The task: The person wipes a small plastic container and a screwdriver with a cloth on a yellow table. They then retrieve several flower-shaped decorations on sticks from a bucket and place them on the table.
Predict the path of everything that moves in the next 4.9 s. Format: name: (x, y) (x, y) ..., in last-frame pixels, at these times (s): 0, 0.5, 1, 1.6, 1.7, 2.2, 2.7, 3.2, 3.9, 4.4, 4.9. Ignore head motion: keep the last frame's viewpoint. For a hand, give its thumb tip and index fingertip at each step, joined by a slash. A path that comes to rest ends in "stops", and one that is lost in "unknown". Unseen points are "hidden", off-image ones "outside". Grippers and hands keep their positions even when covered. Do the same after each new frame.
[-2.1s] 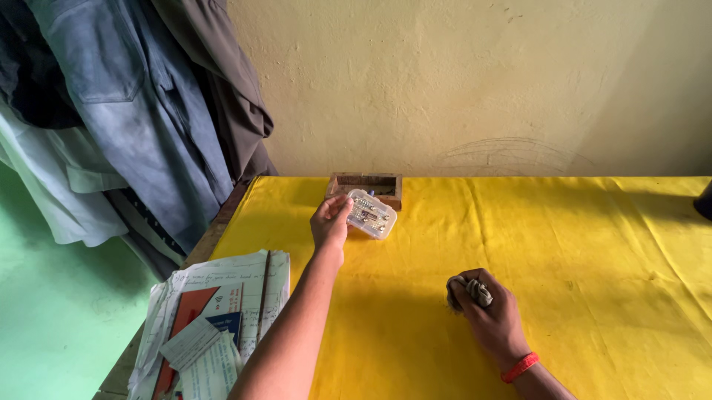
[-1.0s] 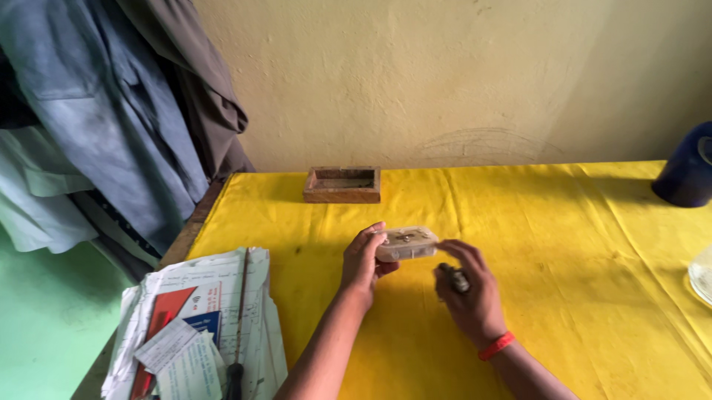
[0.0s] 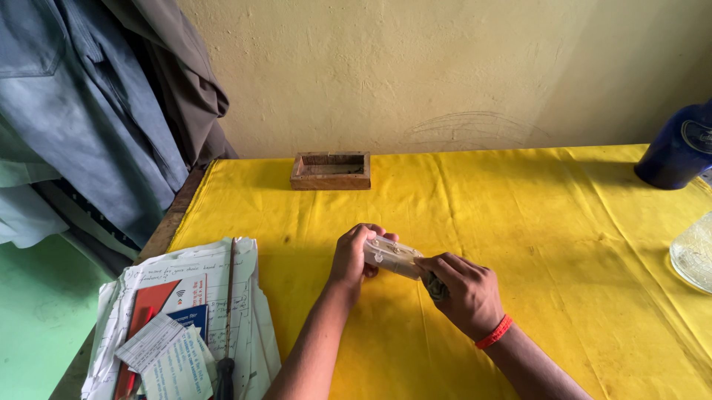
small clear plastic container: (394, 257) (411, 243) (415, 246) (419, 257) (420, 257) (416, 252) (410, 246) (421, 251) (425, 254) (424, 250) (418, 246)
grey wiping cloth: (435, 286) (459, 264) (475, 251) (474, 248) (474, 248) (471, 250) (444, 261) (446, 263) (446, 262) (443, 266) (450, 263)
left hand: (371, 233)/(381, 233) (407, 248)/(397, 216) (391, 240)/(391, 228) (397, 252)/(405, 236) (404, 252)/(410, 239) (394, 232)/(401, 240) (388, 228)/(391, 237) (406, 231)/(408, 240) (406, 232)/(406, 241) (399, 229)/(403, 238) (392, 226)/(397, 233)
right hand: (428, 281)/(420, 263) (445, 249)/(446, 250) (465, 234)/(465, 235) (460, 234)/(462, 235) (460, 234)/(465, 233) (467, 234)/(469, 235) (435, 262)/(445, 251) (435, 262)/(441, 258) (437, 270)/(441, 259) (433, 276)/(436, 264) (439, 262)/(436, 253)

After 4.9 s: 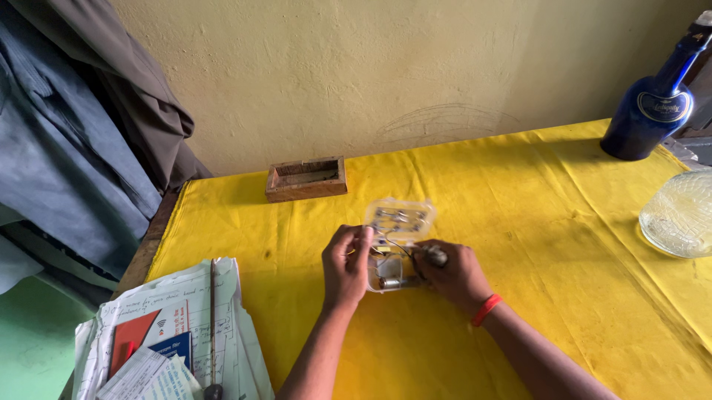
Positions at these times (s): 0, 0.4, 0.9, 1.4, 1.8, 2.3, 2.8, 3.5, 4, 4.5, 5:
small clear plastic container: (395, 246) (370, 229) (365, 227) (380, 233) (384, 234) (394, 242) (401, 234) (400, 245) (399, 246) (398, 246) (391, 237)
grey wiping cloth: (429, 259) (447, 250) (444, 252) (433, 265) (435, 264) (440, 263) (445, 259) (450, 255) (442, 262) (440, 262) (438, 266)
left hand: (367, 228)/(373, 234) (339, 224)/(347, 223) (333, 223)/(344, 223) (348, 225)/(356, 227) (352, 226)/(355, 218) (348, 226)/(364, 227) (393, 251)/(379, 226) (392, 250)/(389, 224) (389, 245)/(388, 225) (385, 242)/(381, 217) (384, 248)/(372, 231)
right hand: (418, 259)/(416, 250) (450, 224)/(440, 235) (429, 255)/(422, 238) (410, 282)/(413, 218) (411, 278)/(409, 231) (420, 259)/(415, 235) (431, 236)/(424, 235) (427, 252)/(428, 233) (424, 248)/(421, 231) (425, 246)/(425, 222) (415, 260)/(418, 225)

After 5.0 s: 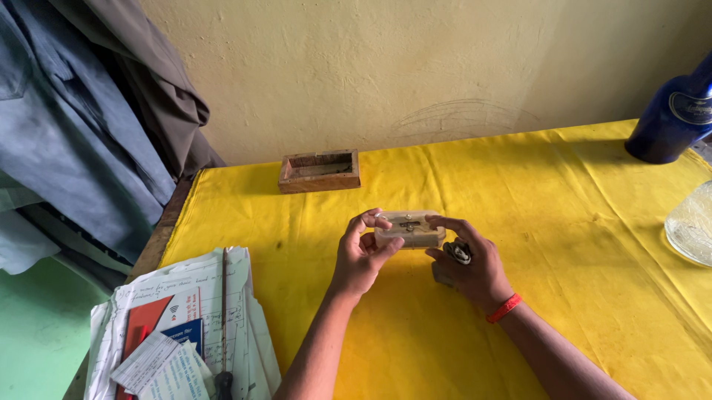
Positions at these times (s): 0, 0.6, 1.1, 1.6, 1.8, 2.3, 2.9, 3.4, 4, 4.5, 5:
small clear plastic container: (407, 229) (302, 215) (300, 210) stops
grey wiping cloth: (452, 260) (456, 268) (453, 263) (438, 247) (433, 246) (413, 254) (415, 274) (466, 241) (551, 196) (465, 217) (386, 285)
long screwdriver with dark blue handle: (224, 333) (224, 333) (224, 333) (224, 333) (224, 333) (269, 289) (433, 242) (449, 250) (458, 255) (358, 237) (345, 241)
left hand: (398, 240)/(386, 223) (320, 222)/(298, 217) (320, 231)/(292, 221) (213, 324)/(195, 316) (211, 384)/(195, 391) (263, 348)/(255, 345) (399, 317)/(391, 300) (421, 304)/(407, 295) (408, 315)/(398, 305) (353, 281)/(369, 273) (368, 293)/(374, 268)
right hand: (429, 254)/(433, 219) (443, 254)/(454, 228) (440, 252)/(449, 226) (434, 254)/(439, 222) (433, 250)/(432, 232) (438, 234)/(418, 230) (450, 234)/(411, 244) (514, 203)/(472, 212) (596, 173)/(567, 175) (466, 226)/(462, 200) (382, 299)/(374, 275)

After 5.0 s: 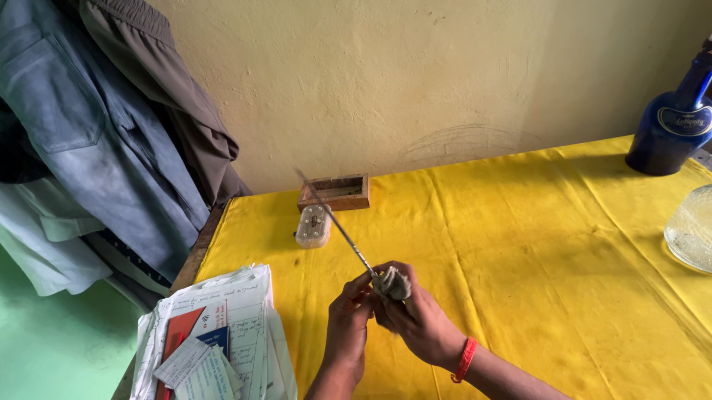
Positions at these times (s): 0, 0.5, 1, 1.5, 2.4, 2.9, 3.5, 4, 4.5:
grey wiping cloth: (390, 288) (384, 298) (398, 305) (399, 304) (385, 315) (393, 317) (399, 312) (400, 313) (391, 318)
long screwdriver with dark blue handle: (357, 252) (343, 271) (340, 269) (308, 276) (311, 267) (318, 256) (286, 232) (280, 238) (292, 235)
left hand: (375, 296)/(381, 274) (355, 281)/(364, 279) (350, 278)/(361, 273) (302, 275)/(309, 265) (320, 271)/(328, 264) (352, 281)/(333, 252) (307, 252)/(290, 236) (289, 257)/(278, 246) (308, 287)/(291, 260)
right hand: (386, 300)/(379, 278) (386, 313)/(391, 303) (389, 293)/(387, 312) (388, 293)/(389, 316) (384, 318)/(374, 286) (385, 314)/(381, 299) (390, 305)/(386, 297) (390, 307)/(387, 301) (381, 325)/(382, 314)

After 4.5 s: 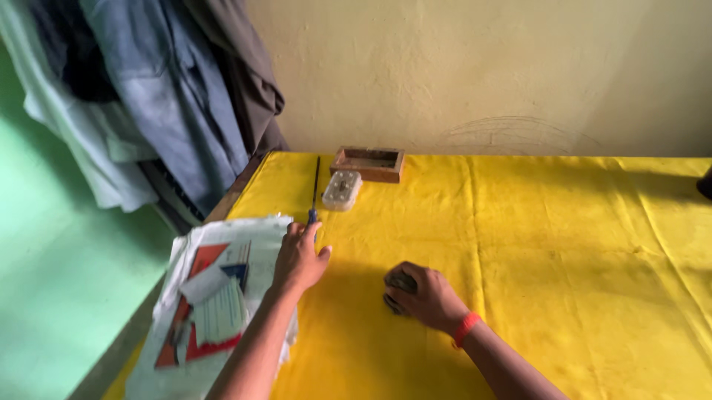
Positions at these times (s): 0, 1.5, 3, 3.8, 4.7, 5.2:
grey wiping cloth: (399, 287) (363, 382) outside hidden hidden hidden
left hand: (328, 247)/(316, 220) outside outside outside outside outside
right hand: (389, 290)/(392, 281) (363, 398)/(352, 382) outside outside outside outside

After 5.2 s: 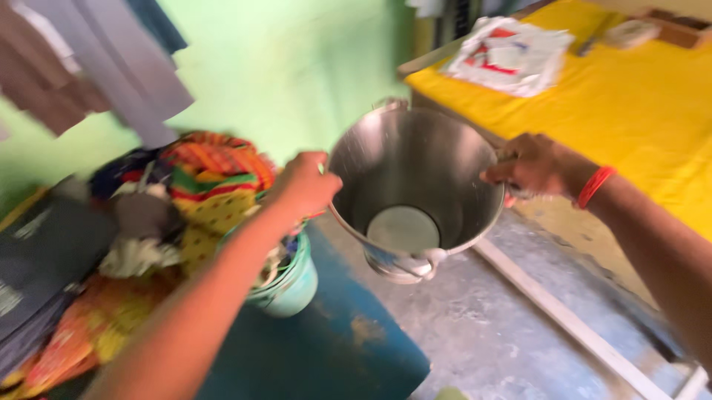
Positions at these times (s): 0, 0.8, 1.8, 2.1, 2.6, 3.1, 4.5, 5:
steel bucket: (412, 194) outside outside outside outside outside outside outside
left hand: (335, 182)/(328, 175) outside outside outside outside outside outside outside
right hand: (505, 193)/(484, 182) outside outside outside unknown

